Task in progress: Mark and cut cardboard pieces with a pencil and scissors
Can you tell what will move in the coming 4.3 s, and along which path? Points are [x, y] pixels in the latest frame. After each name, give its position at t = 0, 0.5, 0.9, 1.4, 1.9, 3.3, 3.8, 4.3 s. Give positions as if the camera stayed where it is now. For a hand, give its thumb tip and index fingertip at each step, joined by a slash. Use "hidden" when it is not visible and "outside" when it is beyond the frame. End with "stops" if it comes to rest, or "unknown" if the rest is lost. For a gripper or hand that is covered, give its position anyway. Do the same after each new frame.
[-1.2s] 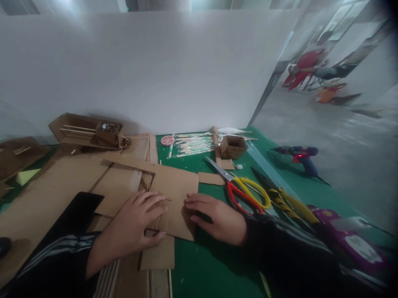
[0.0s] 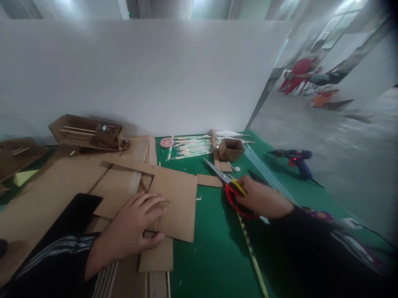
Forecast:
red and yellow scissors: [233, 186] [242, 174] [253, 171] [259, 177] [217, 208] [221, 219] [224, 222] [232, 223]
notched cardboard sheet with a long tail: [173, 191] [173, 191] [180, 189] [162, 110] [164, 154] [176, 182] [175, 185] [177, 186]
left hand: [160, 232]/[167, 212] [154, 223]/[160, 199] [171, 200]/[177, 169] [158, 118]/[153, 116] [165, 164]/[153, 154] [181, 195]/[169, 178] [186, 197]/[170, 183] [182, 200]/[167, 177]
right hand: [237, 195]/[237, 188] [238, 177]/[241, 177] [238, 176]/[239, 177] [241, 179]/[229, 170] [203, 221]/[192, 199] [209, 218]/[201, 205] [208, 219]/[197, 211] [218, 224]/[198, 195]

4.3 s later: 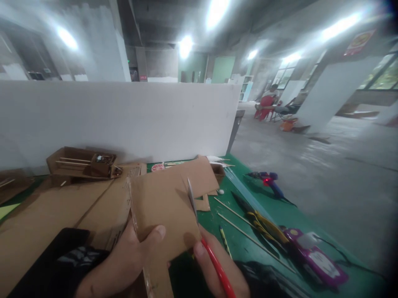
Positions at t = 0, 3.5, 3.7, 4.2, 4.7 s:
red and yellow scissors: [201, 238] [209, 251] [209, 252] [210, 249] [209, 245]
notched cardboard sheet with a long tail: [164, 212] [169, 221] stops
left hand: [167, 224]/[156, 204] [170, 226]/[170, 224] unknown
right hand: [195, 243]/[180, 218] [184, 238]/[183, 233] [185, 236]/[184, 235] [185, 234]/[184, 236] unknown

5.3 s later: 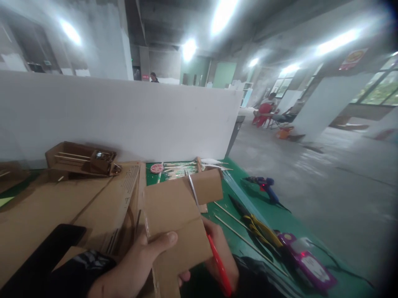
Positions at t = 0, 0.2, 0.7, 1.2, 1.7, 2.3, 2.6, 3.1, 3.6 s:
red and yellow scissors: [210, 238] [212, 229] [215, 213] [219, 212] [217, 213] stops
notched cardboard sheet with a long tail: [175, 225] [176, 226] [134, 177] [142, 191] stops
small square cardboard piece: [208, 186] [208, 186] [208, 186] [208, 186] [184, 184] [145, 230] [144, 226] [152, 231] [157, 234]
long rectangular cardboard piece: hidden hidden hidden hidden hidden [99, 285] [135, 273] [212, 208] hidden
left hand: [175, 228]/[175, 232] [176, 230]/[177, 234] [135, 179]/[133, 174] [171, 192]/[170, 183] [186, 184]/[184, 180] [146, 236]/[150, 201] [147, 222]/[145, 203] [152, 220]/[147, 207] [157, 225]/[157, 211]

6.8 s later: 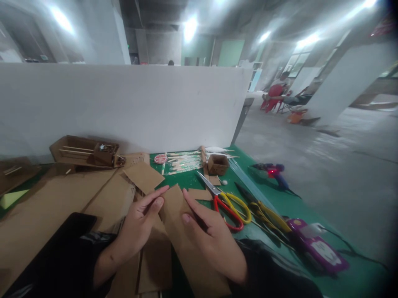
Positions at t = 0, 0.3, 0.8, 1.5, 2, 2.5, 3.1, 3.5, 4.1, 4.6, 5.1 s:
small square cardboard piece: hidden hidden [173, 257] [186, 251] [179, 231] [192, 244] [190, 245] [189, 245] [189, 244] stops
long rectangular cardboard piece: [190, 246] [192, 247] [209, 276] [200, 258] [209, 272] [211, 260] [210, 259] [209, 258] stops
left hand: [163, 197]/[167, 187] [163, 199]/[167, 189] [174, 236]/[182, 235] [186, 227]/[188, 245] [166, 242]/[173, 214] [177, 254]/[186, 232] [179, 246]/[189, 241] [179, 245]/[188, 245] [181, 248]/[190, 239] [183, 248]/[191, 240] [184, 247]/[192, 235]
right hand: [185, 214]/[182, 187] [184, 215]/[181, 189] [194, 241]/[179, 224] [208, 259]/[199, 259] [197, 235]/[198, 239] [210, 257]/[202, 257] [207, 256]/[204, 258] stops

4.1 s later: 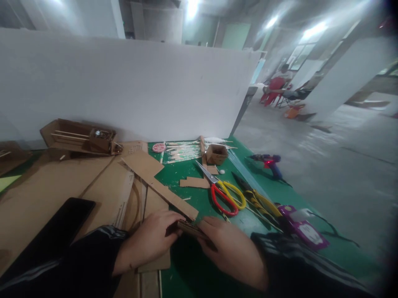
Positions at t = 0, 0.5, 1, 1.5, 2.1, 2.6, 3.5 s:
long rectangular cardboard piece: [205, 238] [205, 238] [205, 237] [205, 238] [205, 238] [205, 238] [223, 251]
right hand: [202, 235]/[200, 239] [203, 236]/[199, 240] [202, 236]/[200, 239] [202, 235]/[201, 240] [202, 237]/[200, 241] [202, 236]/[201, 241] outside

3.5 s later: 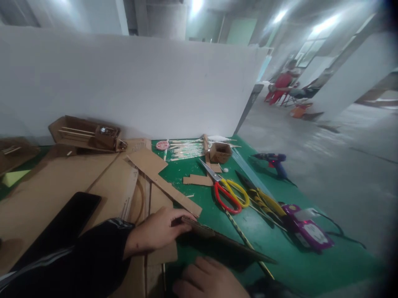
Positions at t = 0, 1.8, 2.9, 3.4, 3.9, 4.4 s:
long rectangular cardboard piece: [227, 247] [227, 247] [227, 244] [217, 233] stops
yellow patterned pencil: [248, 243] [248, 243] [286, 188] [203, 186] [200, 189] [198, 190]
right hand: [175, 290]/[180, 291] [265, 235]/[267, 244] [284, 177]/[277, 207] [188, 175]/[190, 207] [188, 174]/[190, 203] [187, 175]/[189, 203]

